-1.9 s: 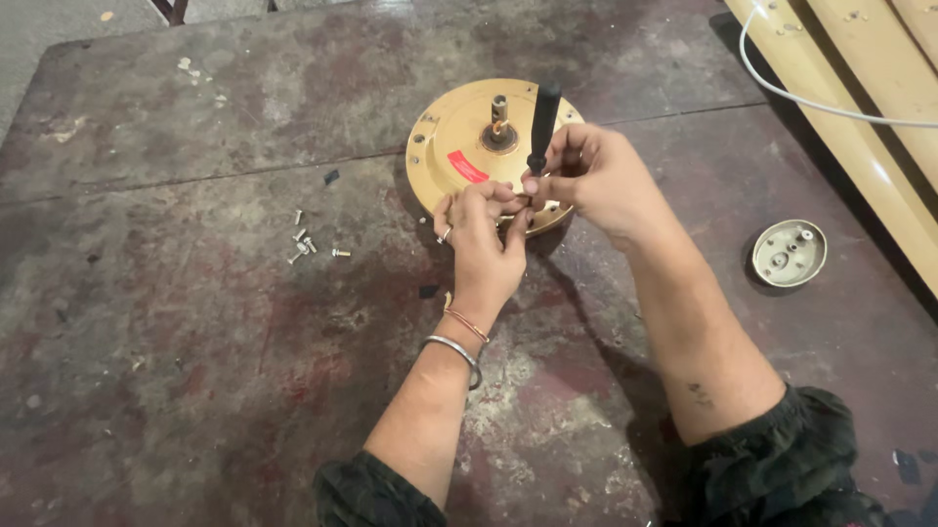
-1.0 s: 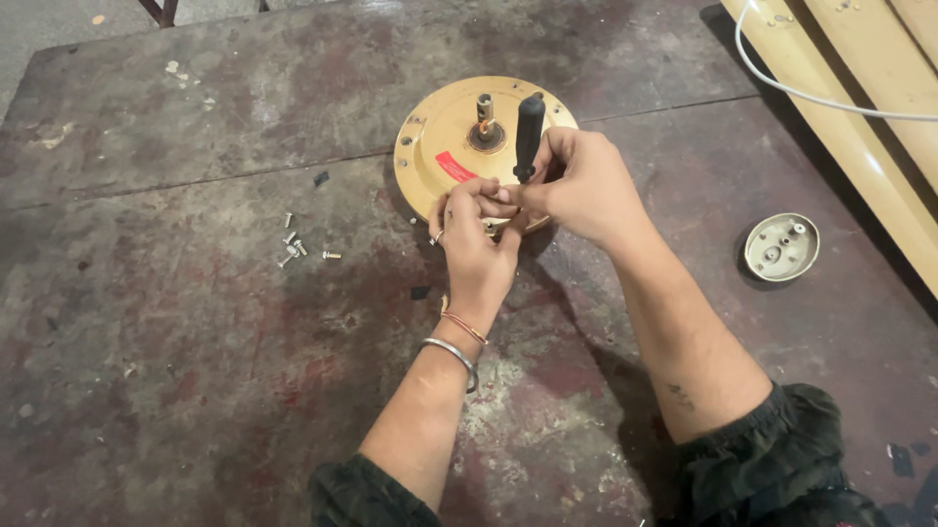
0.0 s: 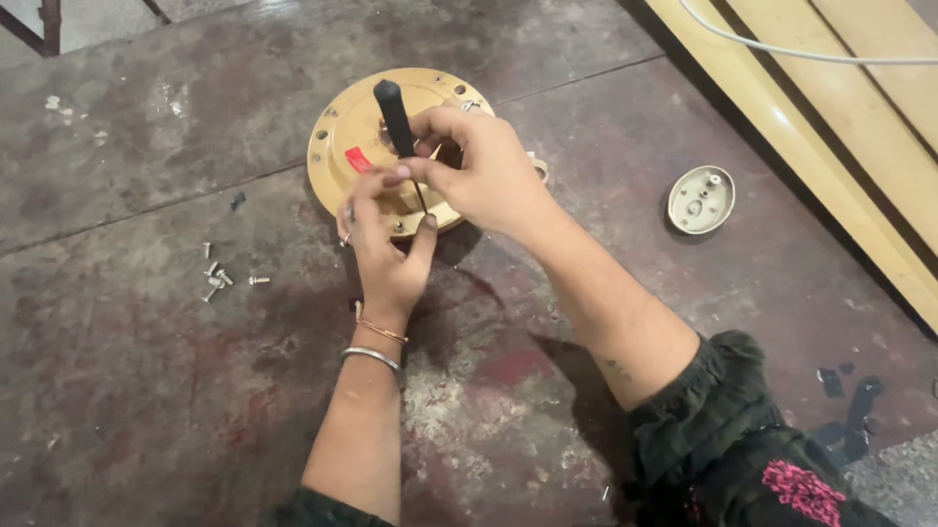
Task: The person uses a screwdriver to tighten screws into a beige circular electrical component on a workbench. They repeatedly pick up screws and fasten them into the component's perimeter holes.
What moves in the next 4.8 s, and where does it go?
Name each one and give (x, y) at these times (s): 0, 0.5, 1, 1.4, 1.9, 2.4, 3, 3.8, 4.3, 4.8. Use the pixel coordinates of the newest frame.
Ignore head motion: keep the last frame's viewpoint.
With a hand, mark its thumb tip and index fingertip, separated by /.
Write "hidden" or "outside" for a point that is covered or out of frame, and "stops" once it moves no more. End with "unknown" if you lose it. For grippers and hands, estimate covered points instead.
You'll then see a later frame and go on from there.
black-handled screwdriver: (403, 143) (416, 142) (412, 125) (427, 127) (431, 133) (426, 144) (427, 147) (418, 138) (438, 149) (416, 143)
left hand: (428, 220)/(400, 183) (450, 212)/(423, 197) (437, 208)/(432, 208) (442, 209)/(436, 201) (442, 209)/(431, 220) (447, 210)/(431, 218) (445, 213)/(435, 219) (439, 213)/(431, 221) (449, 214)/(431, 218) (437, 211)/(435, 209)
right hand: (404, 169)/(405, 139) (396, 172)/(440, 139) (408, 148)/(418, 53) (420, 145)/(406, 51) (435, 107)/(414, 54) (409, 132)/(407, 77) (438, 133)/(404, 77) (441, 134)/(404, 50) (414, 148)/(410, 90) (433, 136)/(403, 61)

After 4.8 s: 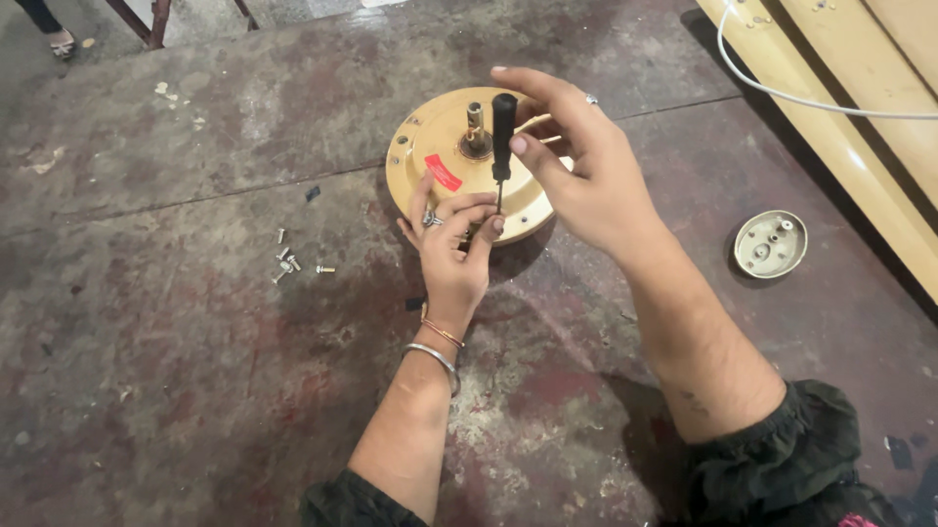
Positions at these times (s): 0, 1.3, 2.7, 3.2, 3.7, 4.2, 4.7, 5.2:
left hand: (502, 219)/(499, 217) (497, 222)/(508, 220) (511, 218)/(498, 214) (503, 215)/(497, 216) (497, 215)/(502, 215) (507, 217)/(476, 196) (501, 216)/(480, 196) (515, 221)/(488, 198)
right hand: (517, 146)/(502, 73) (521, 154)/(492, 89) (486, 174)/(483, 98) (489, 162)/(489, 59) (506, 174)/(469, 96) (481, 177)/(485, 112) (513, 169)/(479, 80) (496, 164)/(489, 104)

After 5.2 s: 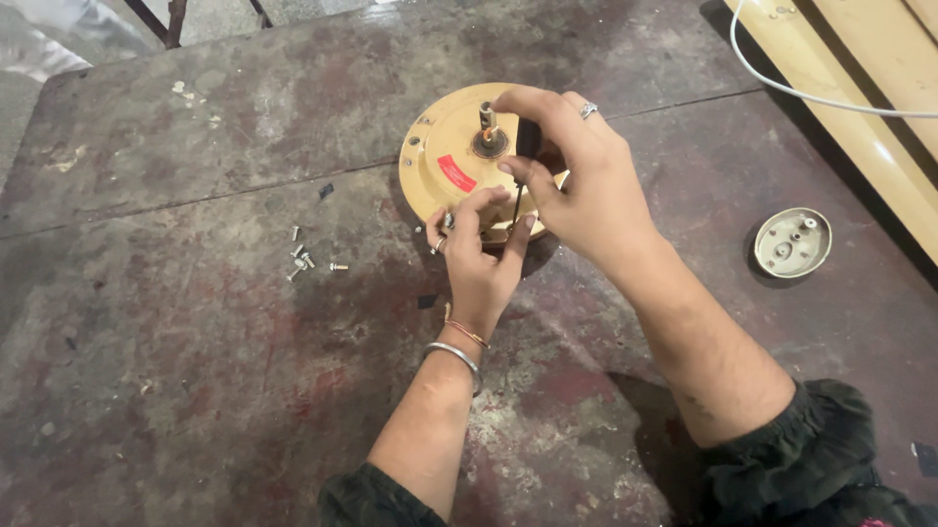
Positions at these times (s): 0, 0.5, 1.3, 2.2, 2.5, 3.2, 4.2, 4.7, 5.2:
left hand: (530, 220)/(503, 197) (519, 217)/(500, 198) (531, 223)/(499, 190) (511, 218)/(511, 200) (523, 221)/(504, 194) (522, 218)/(513, 213) (524, 218)/(507, 210) (519, 218)/(515, 205) (511, 218)/(523, 198)
right hand: (512, 163)/(504, 101) (512, 153)/(502, 85) (508, 166)/(525, 106) (530, 151)/(507, 84) (512, 156)/(524, 86) (526, 143)/(506, 94) (495, 171)/(520, 101) (522, 158)/(500, 93) (520, 161)/(499, 93)

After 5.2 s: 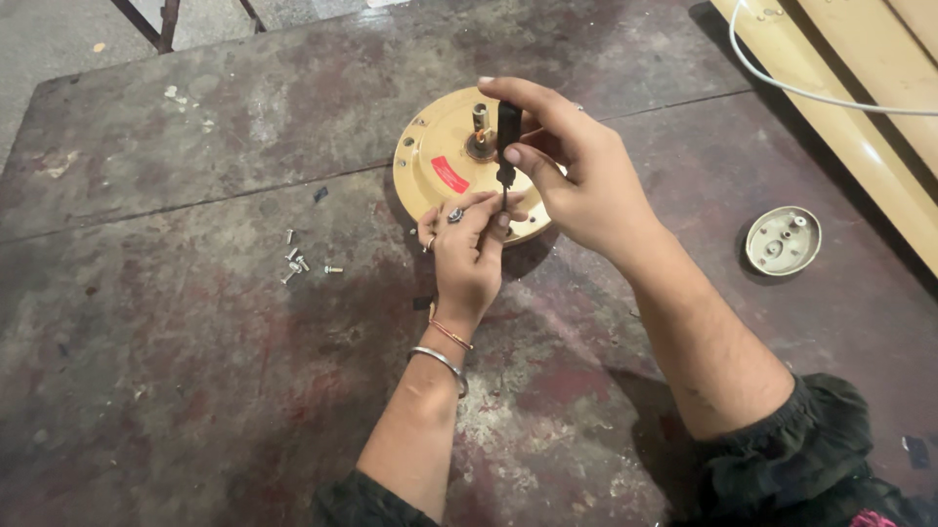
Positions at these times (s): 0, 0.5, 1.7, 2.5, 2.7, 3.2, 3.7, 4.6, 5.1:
black-handled screwdriver: (507, 154) (518, 155) (543, 141) (556, 131) (550, 134) (551, 142) (552, 152) (545, 155) (531, 177)
beige circular fan motor housing: (481, 165) (482, 165) (508, 161) (508, 147) (505, 147) (503, 153) stops
left hand: (507, 215)/(520, 196) (486, 243)/(478, 191) (497, 227)/(423, 192) (491, 219)/(460, 162) (508, 231)/(530, 189) (538, 237)/(534, 200) (538, 219)/(521, 213) (526, 221)/(528, 211) (522, 224)/(528, 206)
right hand: (516, 157)/(494, 89) (502, 157)/(507, 90) (537, 142)/(541, 50) (552, 129)/(554, 38) (534, 130)/(550, 57) (556, 102)/(560, 65) (534, 117)/(557, 102) (536, 212)/(534, 197) (533, 211)/(522, 198)

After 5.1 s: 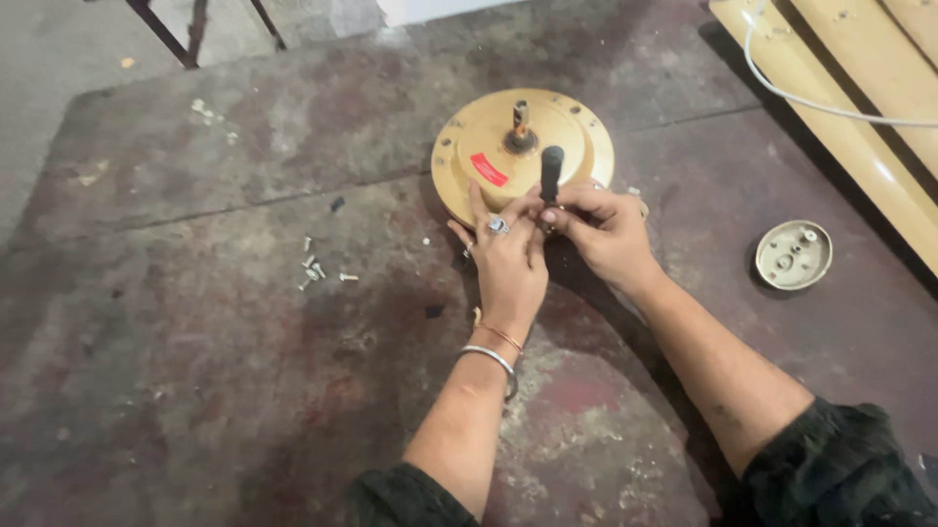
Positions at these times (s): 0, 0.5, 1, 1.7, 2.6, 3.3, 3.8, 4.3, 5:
black-handled screwdriver: (550, 181) (575, 167) (565, 176) (569, 181) (560, 169) (552, 172) (542, 162) (575, 155) (567, 176)
left hand: (540, 227)/(546, 210) (514, 232)/(507, 182) (532, 220)/(528, 199) (557, 206)/(542, 206) (543, 207)/(543, 195) (552, 211)/(541, 202) (539, 211)/(542, 193) (544, 213)/(561, 191) (567, 216)/(553, 192)
right hand: (552, 214)/(541, 201) (554, 206)/(555, 204) (548, 210)/(561, 207) (548, 224)/(552, 206) (560, 201)/(545, 189) (554, 199)/(555, 198) (555, 195)/(550, 176) (574, 178)/(600, 97) (558, 188)/(589, 148)

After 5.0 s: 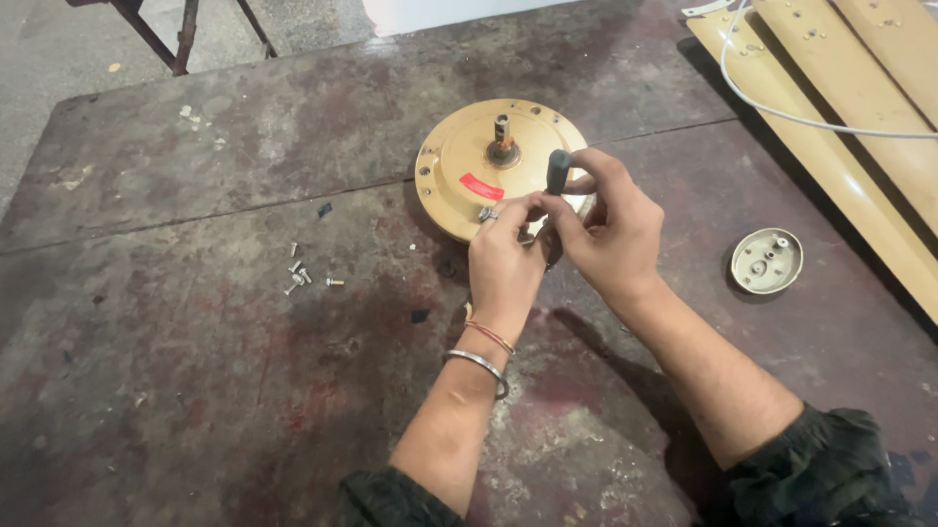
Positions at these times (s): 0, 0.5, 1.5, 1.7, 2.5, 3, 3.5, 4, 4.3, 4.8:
black-handled screwdriver: (555, 181) (523, 172) (539, 152) (547, 159) (543, 179) (571, 164) (549, 167) (545, 170) (562, 173) (543, 172)
left hand: (556, 221)/(542, 197) (534, 207)/(532, 191) (518, 212)/(498, 171) (526, 213)/(514, 180) (529, 220)/(537, 208) (545, 215)/(534, 201) (536, 214)/(529, 197) (533, 215)/(521, 208) (531, 220)/(530, 203) (529, 217)/(518, 207)
right hand: (547, 194)/(577, 154) (584, 181)/(583, 179) (544, 174)/(561, 136) (541, 167)/(557, 94) (533, 190)/(512, 110) (534, 157)/(570, 100) (552, 161)/(543, 107) (561, 164)/(537, 104) (554, 148)/(557, 114) (550, 164)/(542, 98)

